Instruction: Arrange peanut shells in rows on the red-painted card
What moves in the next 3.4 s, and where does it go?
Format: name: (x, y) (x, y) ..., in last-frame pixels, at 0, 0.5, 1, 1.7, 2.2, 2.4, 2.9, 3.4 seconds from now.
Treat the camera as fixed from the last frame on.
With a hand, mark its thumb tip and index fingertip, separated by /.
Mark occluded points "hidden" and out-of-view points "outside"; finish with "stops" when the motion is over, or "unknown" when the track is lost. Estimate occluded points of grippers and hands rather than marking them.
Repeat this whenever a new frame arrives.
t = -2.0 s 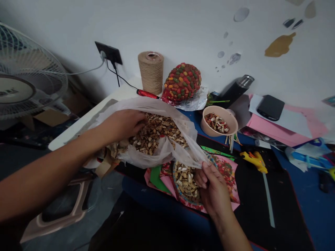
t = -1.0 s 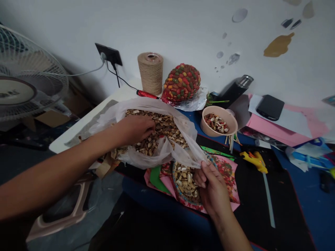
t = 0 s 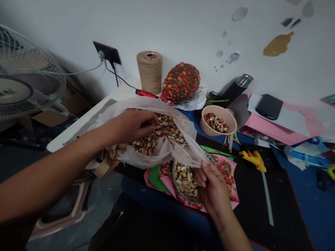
white plastic bag of shells: (149, 138) (146, 128) (147, 128) (147, 127) (149, 138) (149, 134) (150, 135) (146, 133)
left hand: (153, 127)/(154, 126) (159, 147)/(165, 148) (175, 144)/(176, 146) (175, 149)/(174, 148) (157, 128)/(159, 128) (142, 113)/(147, 107) (146, 118)/(153, 115) (139, 117)/(143, 115)
right hand: (202, 162)/(203, 170) (202, 161)/(203, 170) (205, 162)/(204, 169) (204, 158)/(203, 165) (206, 158)/(208, 167) (206, 158)/(205, 165) (203, 156)/(201, 163) (203, 157)/(200, 164)

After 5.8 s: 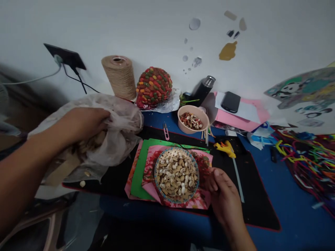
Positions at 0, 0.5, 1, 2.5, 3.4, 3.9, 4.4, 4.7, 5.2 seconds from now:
white plastic bag of shells: (92, 139) (82, 129) (87, 133) (116, 122) stops
black smartphone: (231, 102) (231, 102) (231, 102) (233, 98) (229, 97) (243, 105) (227, 124) (179, 133) (163, 130)
right hand: (215, 170)/(209, 172) (205, 175)/(202, 170) (196, 175)/(196, 167) (224, 102)/(239, 97) (224, 104)/(234, 100) (242, 111)/(253, 102) (229, 136)/(233, 119) (182, 146)/(186, 125) (166, 146)/(171, 129)

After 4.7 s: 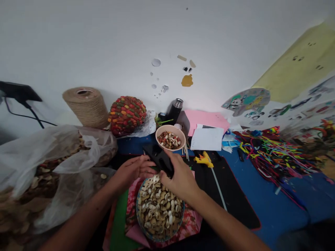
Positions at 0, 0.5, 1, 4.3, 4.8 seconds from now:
black smartphone: (159, 158) (143, 159) (138, 144) (80, 85) (85, 87)
left hand: (146, 157)/(152, 159) (138, 150)/(135, 157) (125, 133)/(125, 142) unknown
right hand: (164, 171)/(164, 149) (147, 177)/(150, 156) (179, 176)/(173, 174) (191, 187)/(185, 190) (189, 185)/(184, 187)

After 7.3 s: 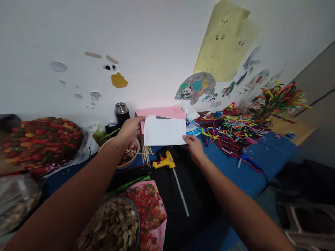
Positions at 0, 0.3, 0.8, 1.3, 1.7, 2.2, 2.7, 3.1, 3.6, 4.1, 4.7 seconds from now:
white paper sheets: (165, 131) (166, 129) (205, 121) (229, 191) (224, 194) (202, 186) stops
pink paper sheets: (161, 114) (164, 114) (175, 90) (217, 166) (216, 167) (213, 167) stops
pink bowl of painted shells: (126, 152) (126, 152) (126, 152) (126, 152) (126, 152) (126, 152) (126, 152) (126, 152) (111, 159) (71, 169) (56, 182)
left hand: (148, 117)/(149, 118) (155, 123)/(154, 116) (186, 116)/(185, 97) unknown
right hand: (182, 134)/(184, 139) (181, 134)/(184, 140) (214, 159)/(191, 155) (233, 183)/(224, 179) (226, 187)/(222, 185) (223, 196)/(220, 206) (192, 177)/(190, 173) (180, 166)/(179, 166) (179, 163)/(178, 160) (180, 164)/(179, 163) (180, 166)/(180, 164)

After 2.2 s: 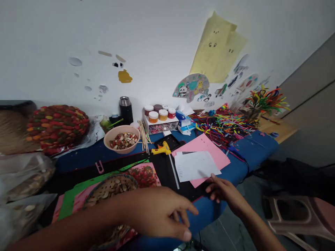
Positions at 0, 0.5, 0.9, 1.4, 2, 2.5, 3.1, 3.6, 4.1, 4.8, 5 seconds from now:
pink bowl of painted shells: (122, 139) (122, 139) (122, 139) (115, 143) (82, 149) (69, 158) (68, 156) (65, 152) (68, 150) stops
red paint jar with white lid: (172, 112) (172, 112) (172, 112) (172, 112) (172, 112) (172, 112) (172, 112) (172, 112) (171, 112) (176, 114) (167, 125)
left hand: (191, 242)/(200, 215) (135, 193)/(147, 183) (111, 159)/(118, 151) (110, 160)/(114, 160) (66, 167)/(78, 167) (65, 174)/(74, 175) (65, 172)/(76, 172) (101, 155)/(103, 146) (139, 142)/(143, 135) (133, 162)/(141, 160) (133, 158)/(139, 155)
right hand: (209, 174)/(207, 183) (185, 160)/(184, 158) (175, 153)/(175, 154) (174, 151)/(174, 149) (176, 152)/(175, 152) (176, 153)/(176, 152) (172, 148)/(172, 149) (157, 121)/(158, 120) (172, 114)/(176, 111) (170, 115)/(177, 111) (163, 126)/(169, 121)

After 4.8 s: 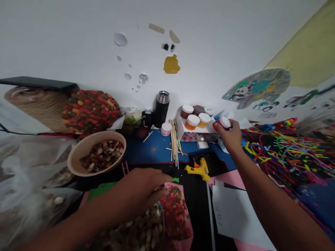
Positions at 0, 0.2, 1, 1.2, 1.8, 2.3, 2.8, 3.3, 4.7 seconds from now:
red paint jar with white lid: (223, 125) (213, 142) (158, 155) (159, 155) (155, 154) stops
brown paint jar with white lid: (187, 112) (187, 112) (187, 112) (187, 112) (188, 110) (184, 107) (162, 134) (170, 128) (159, 142)
orange paint jar with white lid: (192, 122) (192, 122) (192, 122) (192, 122) (192, 122) (192, 122) (192, 122) (192, 122) (143, 137)
left hand: (165, 189)/(173, 185) (166, 186)/(173, 179) (154, 158)/(162, 140) (159, 158)/(163, 145) (192, 110)/(188, 103) (188, 108)/(183, 100) (165, 137)/(162, 130) (177, 133)/(172, 125) (143, 143)/(146, 137)
right hand: (214, 125)/(225, 120) (207, 142)/(213, 134) (160, 161)/(156, 149) (169, 149)/(167, 141) (194, 150)/(190, 153) (200, 155)/(194, 157) (200, 158)/(194, 160) (198, 160)/(193, 162) (198, 161)/(192, 163)

